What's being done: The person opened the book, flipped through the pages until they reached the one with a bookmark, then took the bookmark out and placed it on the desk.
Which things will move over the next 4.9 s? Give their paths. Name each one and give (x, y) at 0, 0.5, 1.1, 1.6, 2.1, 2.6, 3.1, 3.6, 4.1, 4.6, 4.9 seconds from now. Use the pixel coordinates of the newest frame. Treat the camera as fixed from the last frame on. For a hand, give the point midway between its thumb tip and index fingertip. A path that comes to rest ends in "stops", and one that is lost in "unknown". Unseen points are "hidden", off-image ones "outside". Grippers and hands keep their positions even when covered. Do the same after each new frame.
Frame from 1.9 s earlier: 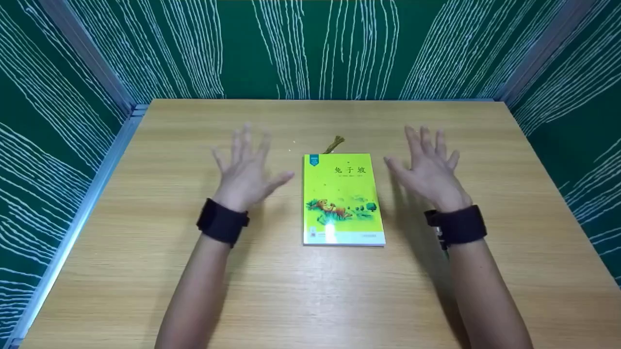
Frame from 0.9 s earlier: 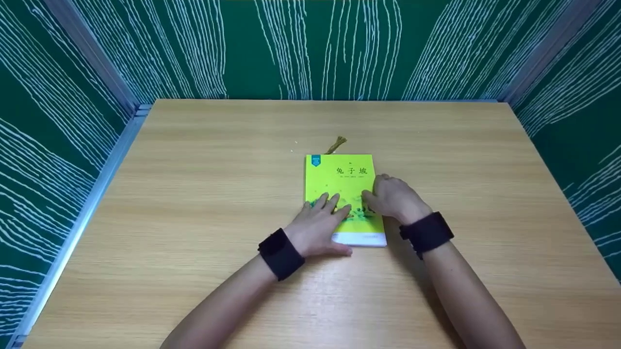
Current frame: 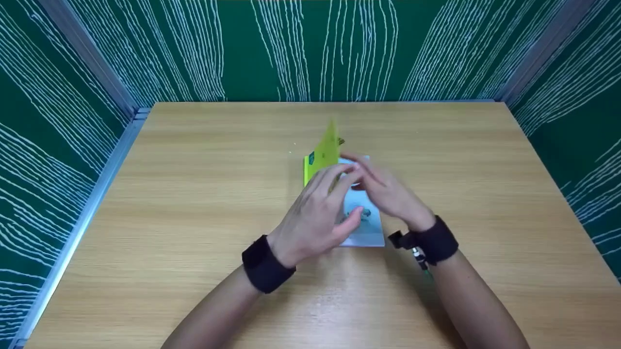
yellow-green paperback book: (349, 198) (327, 184) (312, 194) (313, 189) (313, 182) (314, 181) (316, 174) (319, 175) (322, 168) (316, 176) (316, 178)
left hand: (375, 192) (330, 203) (324, 214) (327, 216) (331, 209) (331, 208) (332, 194) (321, 158) (335, 189) (324, 194) (330, 196)
right hand: (357, 160) (332, 202) (354, 223) (355, 214) (361, 206) (376, 189) (362, 176) (328, 195) (323, 231) (328, 220) (356, 207)

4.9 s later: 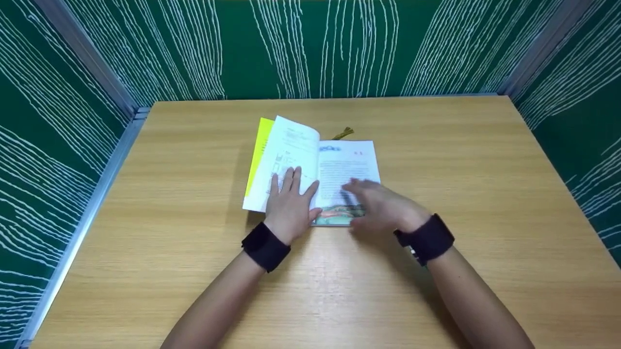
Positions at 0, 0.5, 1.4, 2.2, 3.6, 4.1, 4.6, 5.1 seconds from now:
left hand: (332, 193) (326, 194) (339, 199) (317, 162) (322, 190) (322, 190) (334, 198) (324, 169)
right hand: (358, 205) (372, 204) (378, 168) (330, 194) (371, 204) (379, 190) (369, 171) (343, 183)

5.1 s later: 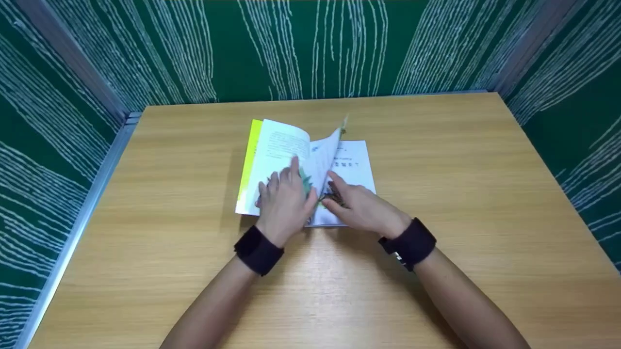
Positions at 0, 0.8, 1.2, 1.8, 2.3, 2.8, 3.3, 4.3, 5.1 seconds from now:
left hand: (317, 170) (316, 195) (316, 193) (317, 193) (332, 201) (332, 201) (338, 206) (314, 162) (318, 196)
right hand: (337, 184) (318, 219) (318, 221) (338, 208) (367, 203) (366, 203) (368, 175) (324, 192) (322, 213)

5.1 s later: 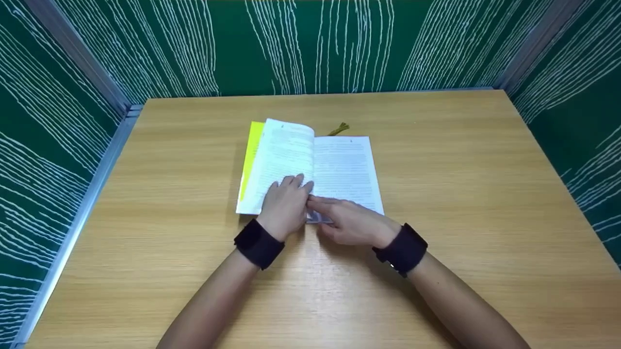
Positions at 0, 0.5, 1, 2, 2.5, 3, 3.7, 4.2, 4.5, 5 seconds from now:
red and cream bookmark with tassel: (339, 129) (339, 129) (339, 129) (339, 129) (339, 129) (339, 129) (323, 167) (340, 155) (386, 148) (406, 173)
left hand: (321, 193) (321, 191) (321, 191) (325, 151) (311, 181) stops
right hand: (324, 210) (341, 205) (354, 199) (329, 187) (317, 210) (339, 191) (343, 168) (365, 159) (409, 152) (430, 179)

